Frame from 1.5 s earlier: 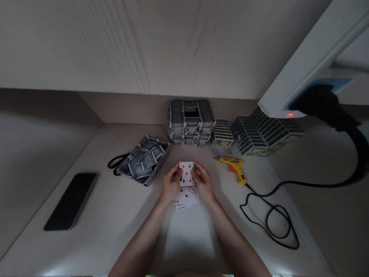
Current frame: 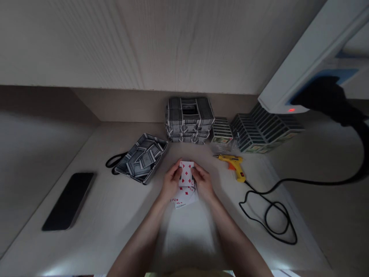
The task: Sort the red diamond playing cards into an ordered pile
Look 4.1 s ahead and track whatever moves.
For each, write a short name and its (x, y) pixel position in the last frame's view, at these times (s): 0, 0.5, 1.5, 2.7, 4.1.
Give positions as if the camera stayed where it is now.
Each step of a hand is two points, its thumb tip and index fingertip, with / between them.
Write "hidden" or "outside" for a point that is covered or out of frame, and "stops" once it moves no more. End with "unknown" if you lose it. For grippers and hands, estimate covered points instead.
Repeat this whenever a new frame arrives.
five of diamonds playing card: (186, 174) (187, 174) (186, 177) (186, 182) (186, 188)
left hand: (183, 170)/(183, 162) (182, 170)/(183, 161) (182, 170)/(183, 170) (181, 172)/(184, 173) (180, 178)/(185, 179)
right hand: (192, 170)/(189, 163) (192, 170)/(189, 164) (192, 170)/(189, 169) (193, 173)/(191, 174) (188, 174)/(190, 185)

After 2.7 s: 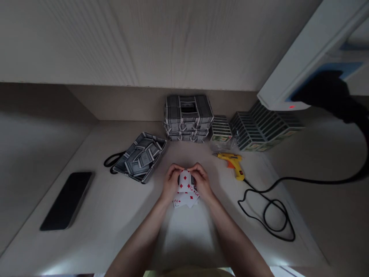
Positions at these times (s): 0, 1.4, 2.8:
right hand: (191, 172)/(190, 173) (187, 172)/(189, 184) (186, 173)/(189, 183)

